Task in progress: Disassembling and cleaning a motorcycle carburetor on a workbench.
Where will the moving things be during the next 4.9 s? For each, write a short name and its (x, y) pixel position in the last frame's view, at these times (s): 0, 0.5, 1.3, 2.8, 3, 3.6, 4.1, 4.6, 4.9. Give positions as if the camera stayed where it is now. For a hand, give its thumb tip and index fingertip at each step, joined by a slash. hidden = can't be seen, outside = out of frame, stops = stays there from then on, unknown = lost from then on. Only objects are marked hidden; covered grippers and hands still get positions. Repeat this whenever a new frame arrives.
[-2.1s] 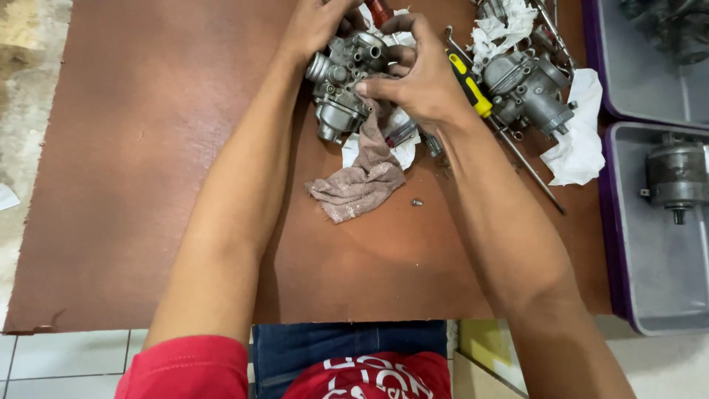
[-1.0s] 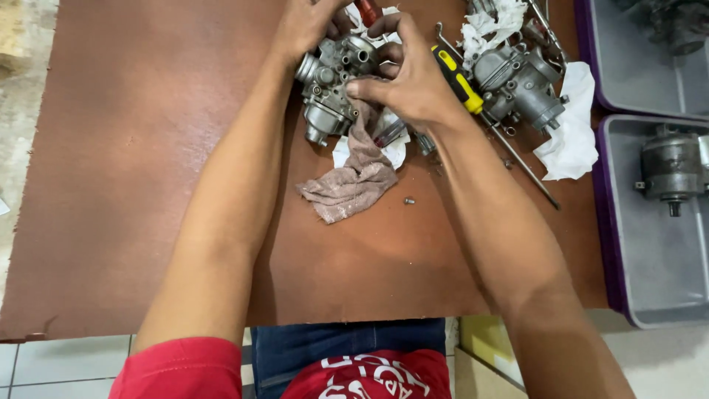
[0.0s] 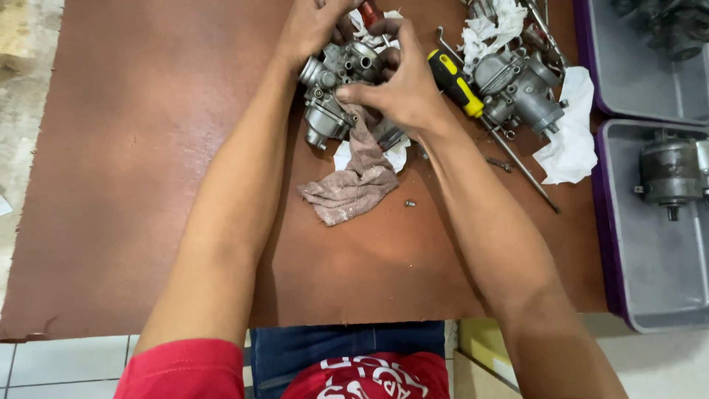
right hand: (341, 95)/(369, 32) (352, 92)/(375, 33) (334, 98)/(371, 29) (334, 101)/(370, 23) (350, 101)/(374, 31) (339, 100)/(368, 39) (341, 93)/(382, 40) (366, 89)/(374, 59) (373, 108)/(377, 89)

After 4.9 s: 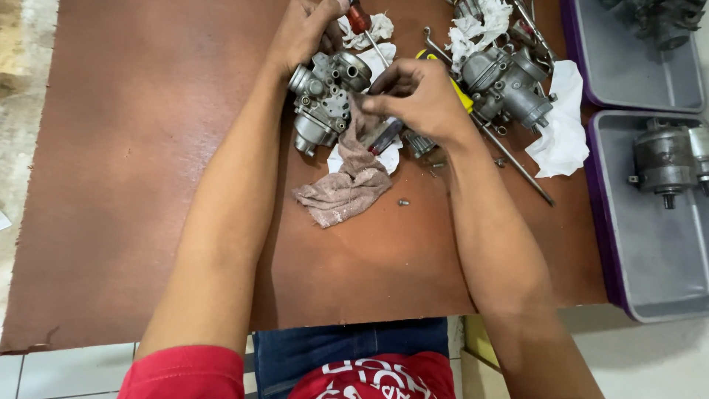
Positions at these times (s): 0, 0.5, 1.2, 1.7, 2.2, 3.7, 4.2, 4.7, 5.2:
pinkish-brown cloth rag: (348, 181) (352, 176) (349, 181) (348, 182) (348, 184) (363, 174) (363, 174) (353, 198) (361, 202)
right hand: (367, 111)/(370, 92) (375, 105)/(375, 88) (347, 106)/(375, 77) (347, 111)/(365, 48) (335, 106)/(371, 54) (452, 125)/(444, 123) (445, 138)/(445, 124) (410, 222)/(396, 217) (430, 143)/(441, 135)

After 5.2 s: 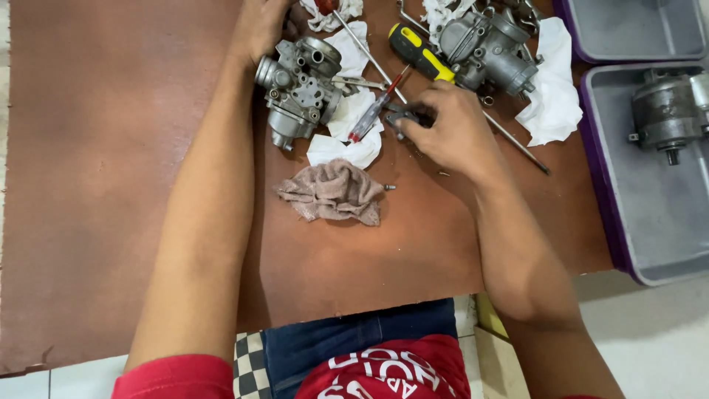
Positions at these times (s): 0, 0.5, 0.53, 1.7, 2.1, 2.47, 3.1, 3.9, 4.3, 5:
small grey metal carburetor cover: (403, 119) (416, 96) (417, 93) (350, 90) (333, 90) (325, 92) (315, 96) (315, 98) (317, 91) (317, 91)
left hand: outside/(304, 24) outside/(306, 23) outside/(306, 22) outside/(314, 19) outside/(316, 17) outside/(318, 23) outside/(322, 18) outside/(320, 27) outside/(319, 23) (302, 9)/(313, 28)
right hand: (403, 124)/(415, 115) (423, 90)/(426, 86) (425, 89)/(429, 83) (357, 100)/(361, 70) (343, 102)/(343, 70) (332, 98)/(334, 67) (321, 92)/(338, 89) (309, 97)/(328, 90) (345, 85)/(329, 62) (416, 127)/(401, 123)

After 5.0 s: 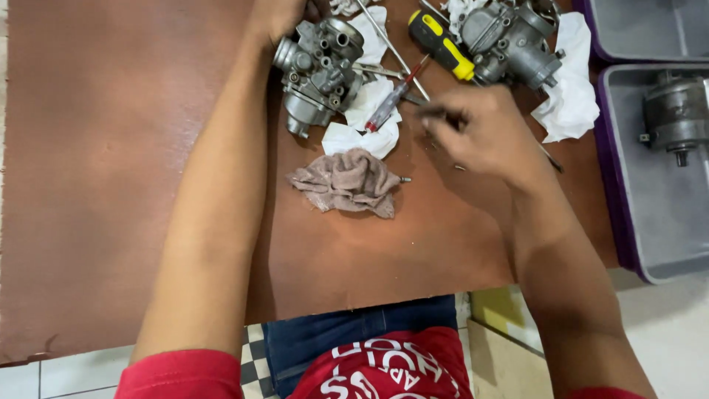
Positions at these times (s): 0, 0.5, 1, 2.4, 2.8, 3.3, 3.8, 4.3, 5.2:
small silver screw: (405, 180) (404, 152) (345, 97) (337, 101) stops
small silver screw: hidden hidden hidden hidden (443, 137) (443, 137) (449, 130) (340, 58) (325, 65)
left hand: outside/(324, 14) outside/(325, 12) outside/(328, 9) outside outside/(331, 14) outside/(335, 20) outside/(332, 15) outside/(332, 8) outside
right hand: (433, 121)/(418, 116) (407, 151)/(412, 147) (352, 101)/(351, 94) (366, 88)/(369, 72) (445, 72)/(437, 57) (473, 139)/(467, 130) (462, 129)/(464, 127) (347, 61)/(336, 44) (337, 64)/(320, 61)

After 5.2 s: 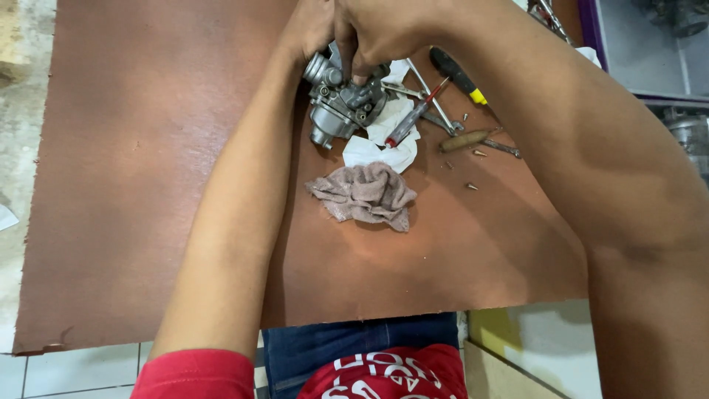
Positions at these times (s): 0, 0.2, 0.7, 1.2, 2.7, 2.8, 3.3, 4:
long screwdriver with red and black handle: (422, 84) (422, 84) (422, 84) (416, 16) (536, 68) (532, 68) (510, 80) (522, 41)
left hand: outside/(347, 6) outside outside/(364, 24) outside/(363, 20) outside/(368, 20) outside/(368, 21) outside/(367, 20) outside/(357, 30)
right hand: (364, 82)/(348, 77) (370, 74)/(350, 79) (422, 34)/(421, 26) (423, 40)/(423, 37) (423, 69)/(433, 65) (421, 68)/(431, 65) (380, 76)/(396, 53) (385, 66)/(393, 53)

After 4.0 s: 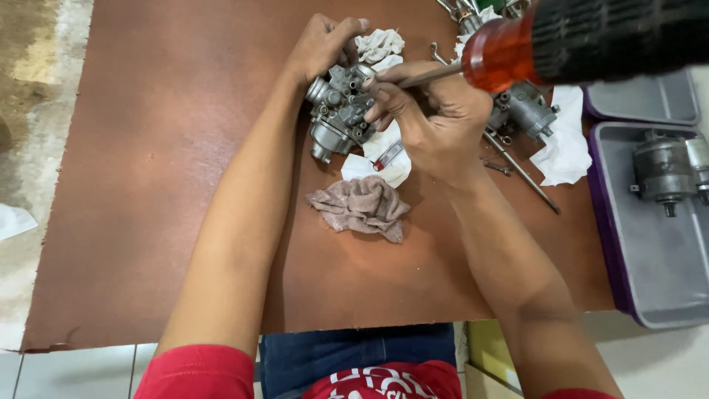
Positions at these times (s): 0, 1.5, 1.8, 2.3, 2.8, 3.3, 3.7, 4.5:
long screwdriver with red and black handle: (487, 60) (466, 131) (462, 154) (471, 147) (450, 136) (481, 117) (483, 138) (447, 130)
left hand: (361, 25)/(357, 59) (366, 25)/(356, 57) (362, 24)/(354, 57) (363, 24)/(354, 58) (360, 23)/(352, 56) (358, 26)/(350, 57) (357, 26)/(349, 58) outside
right hand: (378, 87)/(385, 74) (375, 100)/(375, 86) (384, 97)/(380, 99) (387, 92)/(392, 89) (384, 90)/(382, 87) (382, 94)/(383, 75) (390, 97)/(386, 92) (375, 97)/(381, 88)

